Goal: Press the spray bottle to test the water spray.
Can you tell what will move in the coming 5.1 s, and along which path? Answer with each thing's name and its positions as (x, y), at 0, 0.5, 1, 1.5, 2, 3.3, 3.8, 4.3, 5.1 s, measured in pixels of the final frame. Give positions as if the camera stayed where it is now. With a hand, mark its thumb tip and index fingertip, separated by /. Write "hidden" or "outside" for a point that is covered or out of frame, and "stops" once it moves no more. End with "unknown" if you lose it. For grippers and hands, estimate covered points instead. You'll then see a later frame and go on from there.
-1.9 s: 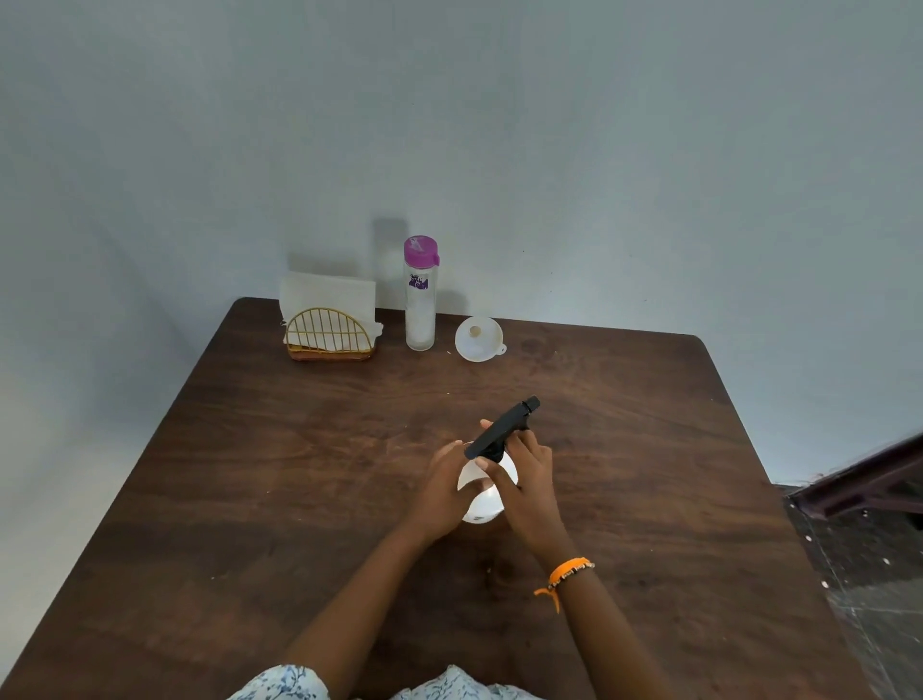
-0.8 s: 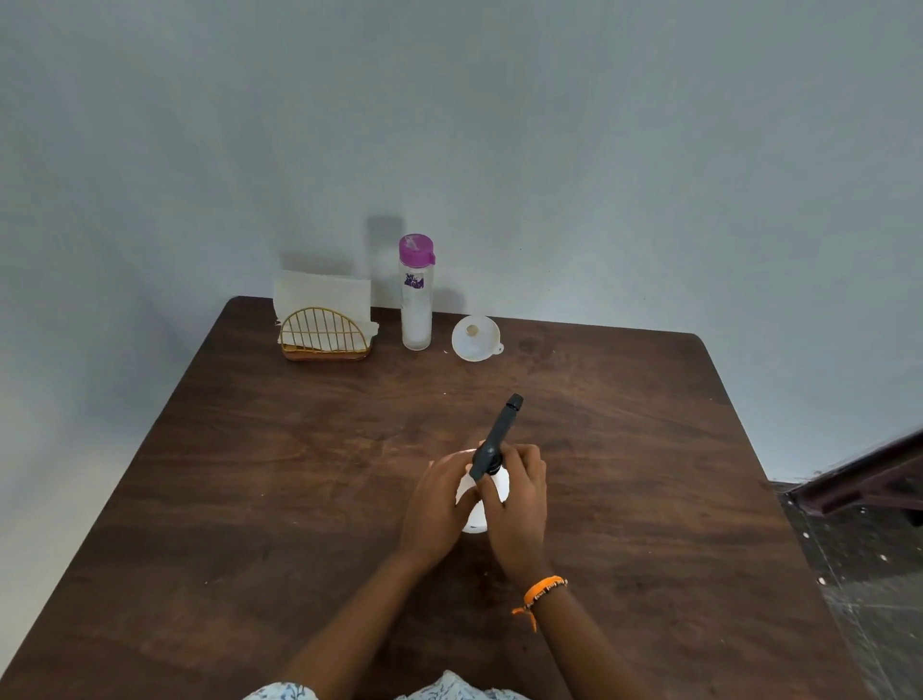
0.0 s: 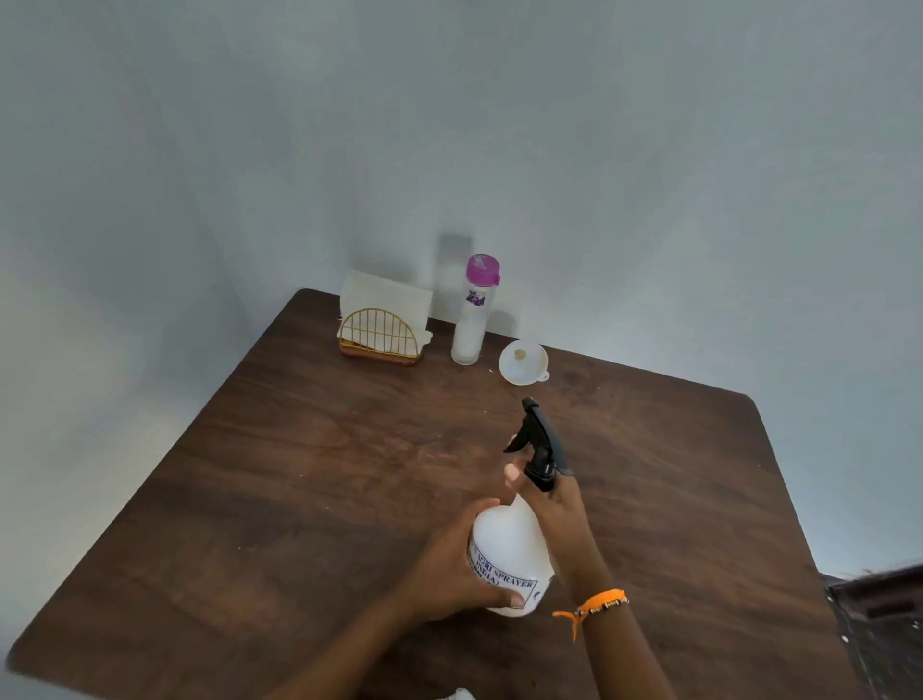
white spray bottle with black trigger nozzle: (516, 531) (427, 548) (339, 516) (402, 542) (582, 564) (597, 555) (640, 573) (645, 578) (629, 579)
left hand: (522, 600)/(504, 501) (382, 506)/(399, 509) (290, 536)/(306, 526) (369, 514)/(382, 509) (510, 533)/(526, 534) (528, 525)/(544, 526) (546, 528)/(559, 530) (557, 531)/(571, 533) (552, 530)/(566, 533)
right hand: (502, 468)/(509, 452) (388, 469)/(389, 467) (293, 448)/(304, 455) (394, 464)/(394, 468) (571, 481)/(568, 487) (592, 481)/(580, 487) (642, 494)/(633, 517) (641, 496)/(636, 514) (613, 498)/(611, 507)

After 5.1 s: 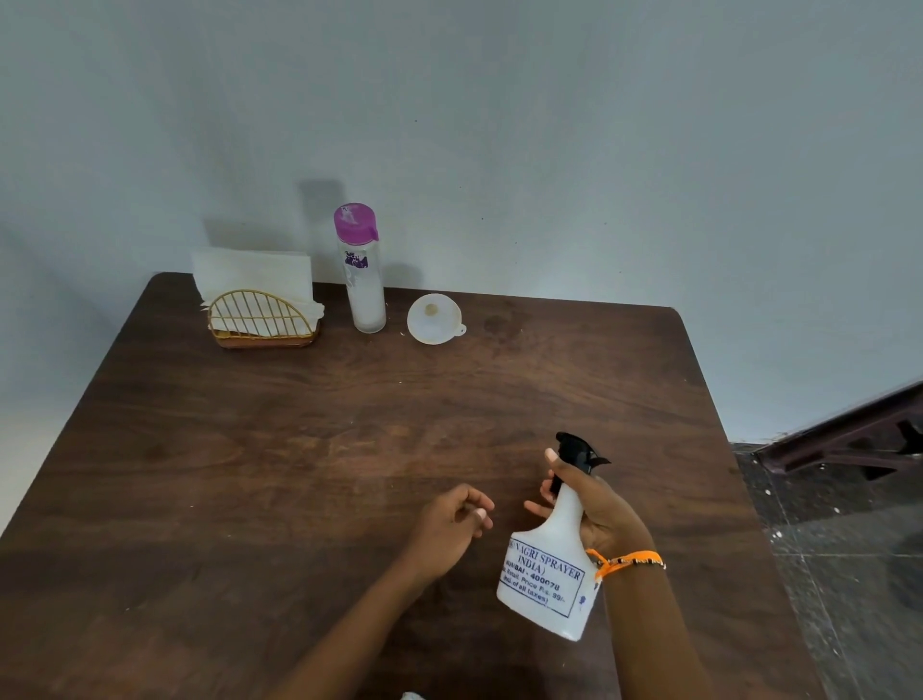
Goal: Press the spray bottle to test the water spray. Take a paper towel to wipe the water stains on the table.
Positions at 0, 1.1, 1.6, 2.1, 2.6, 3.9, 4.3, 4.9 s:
white spray bottle with black trigger nozzle: (555, 553) (540, 568) (545, 506) (530, 350) (507, 314) (530, 318) stops
white paper towel: hidden hidden hidden hidden hidden hidden (261, 307) (240, 276)
left hand: (480, 505)/(495, 505) (478, 511)/(491, 511) (475, 497)/(488, 497) (461, 428)/(474, 426) (444, 386)/(455, 383) (250, 394)/(265, 384) (246, 380)/(262, 374) (249, 376)/(261, 367)
right hand: (539, 459)/(540, 466) (514, 467)/(519, 482) (523, 419)/(528, 426) (511, 305)/(541, 303) (504, 271)/(535, 263) (308, 335)/(302, 315) (304, 303)/(298, 301) (280, 251)/(273, 252)

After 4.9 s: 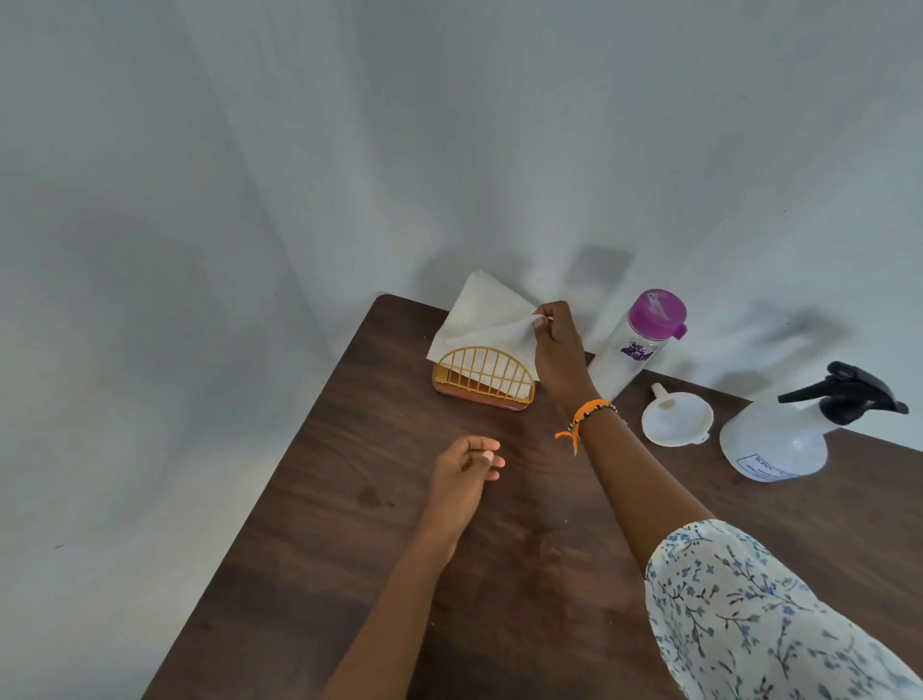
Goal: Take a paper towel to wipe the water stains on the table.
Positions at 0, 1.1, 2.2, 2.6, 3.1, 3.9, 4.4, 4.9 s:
white paper towel: (493, 335) (516, 328) (472, 391) (447, 553) (368, 538) (450, 519) (450, 583) (459, 618)
left hand: (484, 450)/(499, 444) (439, 335)/(440, 331) (428, 390)/(445, 383) (419, 546)/(442, 529) (354, 638)/(319, 598) (322, 650)/(317, 604) (323, 659)/(315, 605) (338, 646)/(303, 599)
right hand: (542, 317)/(535, 317) (571, 318)/(547, 299) (547, 366)/(537, 351) (441, 542)/(445, 524) (391, 576)/(351, 532) (455, 549)/(424, 499) (470, 613)/(416, 563) (476, 642)/(440, 603)

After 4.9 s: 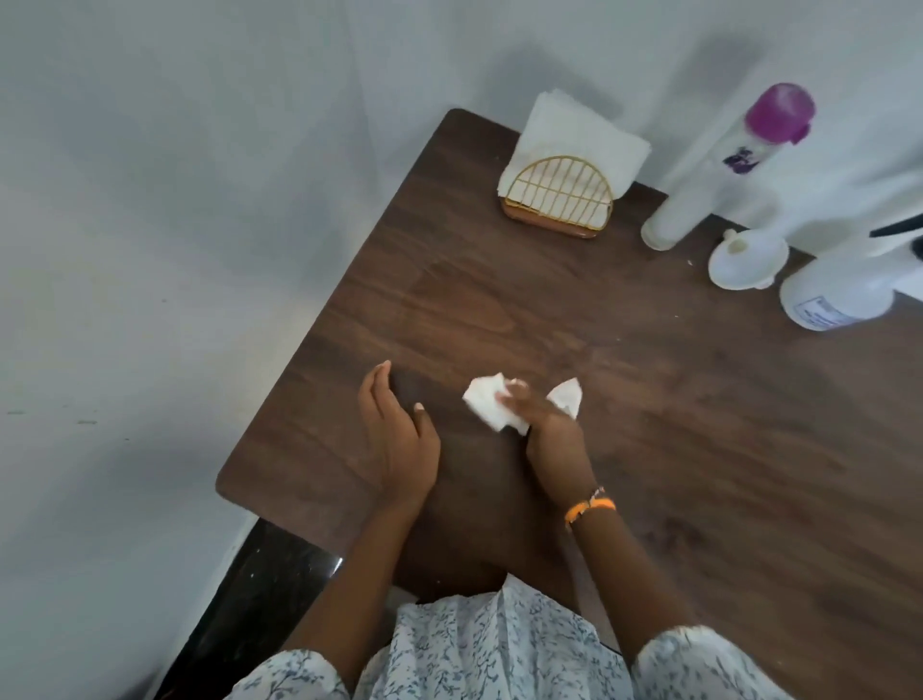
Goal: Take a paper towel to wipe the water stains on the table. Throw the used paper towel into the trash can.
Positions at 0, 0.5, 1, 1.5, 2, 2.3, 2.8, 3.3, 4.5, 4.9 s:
white paper towel: (516, 401) (672, 431) (850, 481) (859, 521) (774, 481) (746, 383) (824, 515) (705, 521) outside outside
left hand: (416, 402)/(387, 362) (576, 451)/(586, 388) (718, 545)/(693, 428) (721, 548)/(694, 430) (723, 549)/(678, 420) (718, 547)/(679, 420) (716, 548)/(678, 421) (713, 547)/(676, 426) outside outside
right hand: (529, 420)/(501, 388) (673, 442)/(668, 421) (833, 470)/(854, 462) (814, 507)/(845, 491) (779, 490)/(743, 454) (736, 407)/(736, 362) (822, 561)/(829, 510) (721, 548)/(701, 505) outside outside

